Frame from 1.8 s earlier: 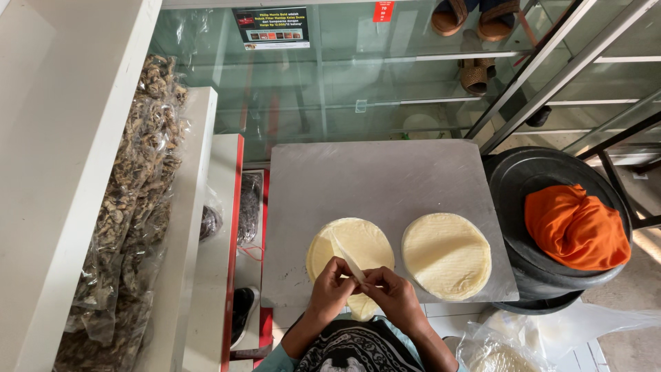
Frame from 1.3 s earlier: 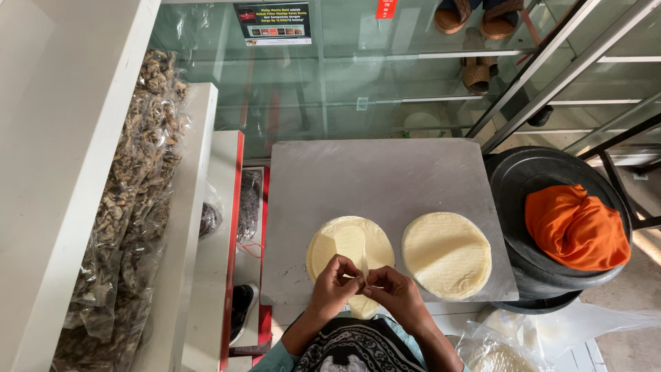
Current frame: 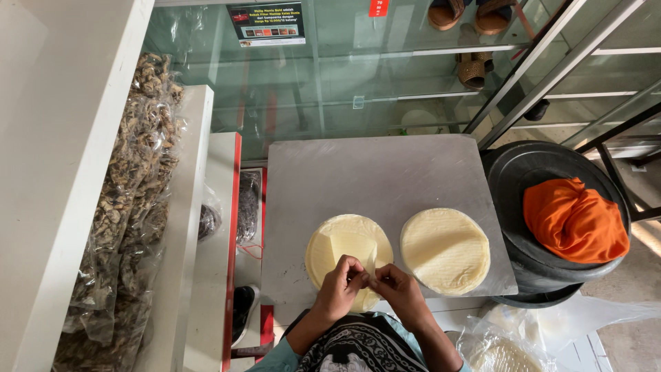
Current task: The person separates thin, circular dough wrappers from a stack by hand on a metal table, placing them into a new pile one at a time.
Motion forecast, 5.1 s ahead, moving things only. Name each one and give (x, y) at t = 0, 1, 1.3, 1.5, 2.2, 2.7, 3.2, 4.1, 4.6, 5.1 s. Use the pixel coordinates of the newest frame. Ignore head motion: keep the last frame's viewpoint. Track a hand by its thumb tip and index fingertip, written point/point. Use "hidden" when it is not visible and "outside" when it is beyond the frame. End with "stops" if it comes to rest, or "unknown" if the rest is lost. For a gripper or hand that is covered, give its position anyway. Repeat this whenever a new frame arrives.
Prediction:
thin round dough wrapper: (367, 274) (362, 270) (380, 263) (392, 256) (440, 251) (449, 250) (449, 250) hidden hidden hidden
thin round dough wrapper: hidden hidden (353, 275) (341, 268) (339, 273) (357, 268) (398, 272) (439, 251) (448, 250) (448, 250)
left hand: (366, 275)/(359, 270) (354, 267)/(362, 264) (338, 260)/(342, 269) (315, 254)/(317, 270) (309, 255)/(317, 260) (344, 256)/(351, 256) (335, 240)/(337, 245) (318, 258)/(311, 251) (321, 255)/(314, 251) (334, 255)/(342, 257)
right hand: (373, 282)/(375, 281) (358, 277)/(365, 264) (392, 245)/(389, 248) (415, 233)/(412, 237) (469, 224)/(474, 227) (377, 297)/(386, 258) (409, 238)/(407, 234) (467, 227)/(478, 220) (340, 290)/(339, 267) (348, 266)/(348, 258)

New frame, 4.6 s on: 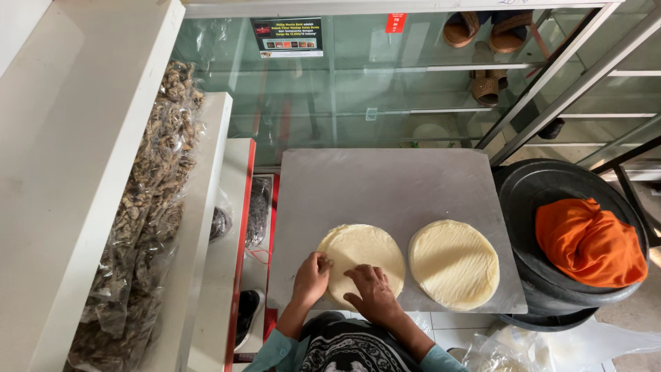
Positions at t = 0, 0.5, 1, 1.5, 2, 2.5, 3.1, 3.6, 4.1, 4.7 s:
thin round dough wrapper: (362, 265) (362, 258) (374, 271) (377, 272) (378, 273) (380, 270) (413, 261) (446, 268) (455, 265) (416, 279)
left hand: (330, 261)/(323, 256) (343, 261)/(351, 264) (375, 281)/(370, 277) (374, 284)/(371, 284) (373, 283)/(370, 282) (362, 274)/(365, 278) (329, 258)/(333, 263) (331, 263)/(334, 269) (328, 263)/(329, 272) (325, 262)/(330, 270)
right hand: (347, 297)/(347, 273) (357, 274)/(357, 266) (385, 278)/(378, 279) (383, 285)/(380, 285) (396, 279)/(388, 282) (389, 268)/(388, 268) (443, 248)/(443, 245) (478, 257)/(475, 243) (486, 256)/(488, 254) (430, 244)/(433, 236)

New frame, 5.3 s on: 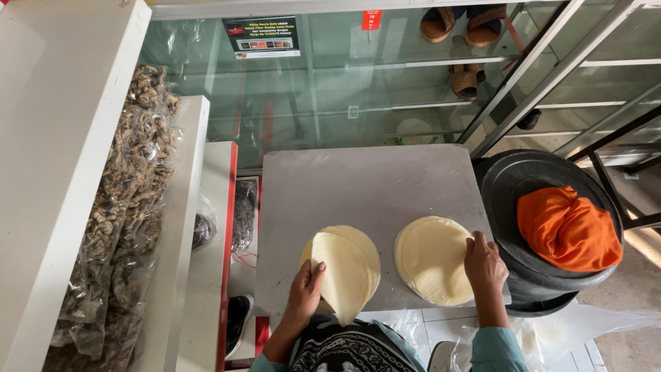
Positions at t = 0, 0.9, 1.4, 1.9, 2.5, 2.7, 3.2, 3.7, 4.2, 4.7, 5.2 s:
thin round dough wrapper: (341, 275) (354, 271) (356, 271) (358, 271) (359, 272) (359, 272) (359, 271) (356, 271) (364, 270) (403, 250) (470, 242)
thin round dough wrapper: hidden hidden hidden hidden hidden hidden hidden hidden hidden (337, 250) (294, 263)
left hand: (322, 265)/(325, 272) (356, 278)/(354, 279) (361, 288)/(356, 286) (356, 288)/(355, 289) (356, 289)/(355, 290) (355, 288)/(355, 289) (355, 289)/(354, 289) (362, 284)/(353, 284) (364, 279)/(360, 274) (310, 257)/(311, 257) (290, 251)/(273, 238)
right hand: (470, 242)/(477, 239) (367, 284)/(363, 280) (366, 292)/(366, 287) (370, 284)/(364, 287) (371, 285)/(366, 287) (373, 281)/(366, 284) (369, 287)/(369, 288) (367, 287)/(367, 291) (368, 274)/(372, 274) (435, 249)/(430, 255) (474, 243)/(466, 241)

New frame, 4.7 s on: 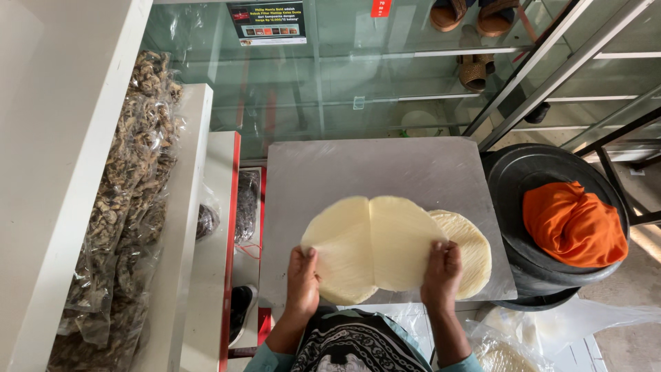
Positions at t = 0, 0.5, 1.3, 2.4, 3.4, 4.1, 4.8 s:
thin round dough wrapper: (406, 244) (473, 236) (461, 251) stops
thin round dough wrapper: (339, 244) (296, 257) (364, 278) (367, 289) (373, 274) stops
left hand: (312, 252)/(313, 251) (291, 246)/(275, 232) (358, 273)/(360, 274) (367, 290)/(365, 292) (374, 294)/(369, 291) (375, 293)/(370, 289) (372, 286)/(367, 282)
right hand: (438, 243)/(433, 249) (478, 237)/(470, 235) (369, 280)/(368, 275) (385, 288)/(379, 280) (384, 296)/(385, 291) (383, 295)/(384, 291) (378, 289)/(376, 286)

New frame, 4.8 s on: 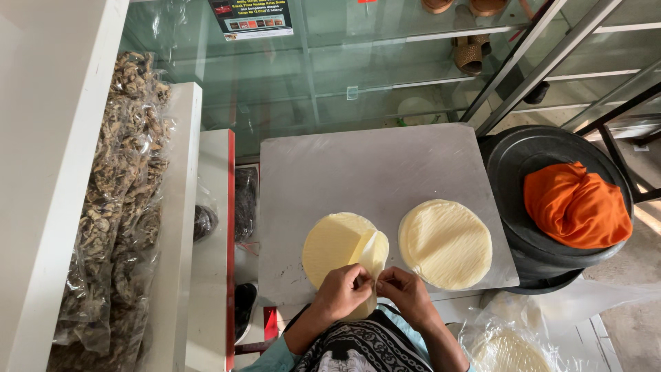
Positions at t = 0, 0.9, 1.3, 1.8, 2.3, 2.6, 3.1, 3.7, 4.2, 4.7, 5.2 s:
thin round dough wrapper: (372, 269) (371, 269) (372, 268) (459, 243) (378, 251) (363, 260) (368, 257) (369, 275) (369, 279) (369, 282) (370, 287)
thin round dough wrapper: hidden hidden hidden (329, 266) (313, 272) stops
left hand: (371, 284)/(366, 279) (369, 282)/(367, 278) (372, 280)/(367, 275) (313, 257)/(310, 251) (329, 252)/(350, 243) (339, 251)/(350, 252) (359, 265)/(366, 264) (374, 285)/(368, 282) (373, 285)/(369, 284) (374, 293)/(369, 292) (369, 286)/(366, 289)
right hand: (378, 285)/(376, 283) (381, 280)/(374, 281) (380, 277)/(382, 277) (455, 234)/(452, 227) (422, 229)/(415, 223) (409, 245)/(419, 228) (378, 278)/(376, 264) (384, 288)/(378, 280) (385, 287)/(378, 280) (381, 291)/(379, 287) (383, 283)/(375, 286)

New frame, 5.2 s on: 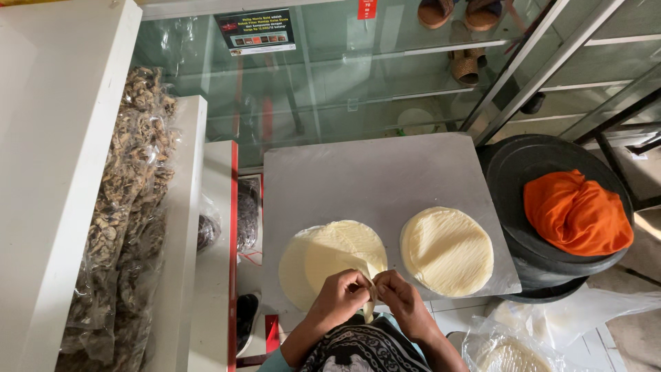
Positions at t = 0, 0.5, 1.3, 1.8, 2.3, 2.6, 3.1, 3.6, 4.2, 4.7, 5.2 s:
thin round dough wrapper: (370, 291) (370, 287) (375, 290) (408, 268) (464, 282) (526, 235) (450, 253) (448, 252) (448, 252) hidden hidden
thin round dough wrapper: (315, 269) (315, 269) (315, 269) (315, 269) (315, 269) (315, 269) (315, 269) (315, 269) (315, 269) (317, 275) (347, 268)
thin round dough wrapper: hidden hidden hidden (356, 265) (317, 279) (304, 276) (311, 279) (386, 287) (443, 304) (441, 256) (445, 254)
left hand: (368, 291)/(365, 294) (372, 288)/(364, 285) (373, 280)/(365, 280) (328, 256)/(330, 261) (279, 251)/(282, 252) (278, 257)/(282, 258) (301, 259)/(305, 262) (380, 304)/(380, 308) (296, 265)/(275, 251) (295, 265)/(281, 260) (340, 261)/(345, 253)
right hand: (382, 288)/(375, 291) (386, 281)/(377, 284) (382, 284)/(381, 280) (442, 262)/(432, 258) (516, 259)/(505, 256) (511, 238)/(507, 232) (421, 267)/(414, 252) (407, 298)/(413, 256) (420, 275)/(420, 263) (472, 234)/(477, 229) (361, 312)/(368, 270)

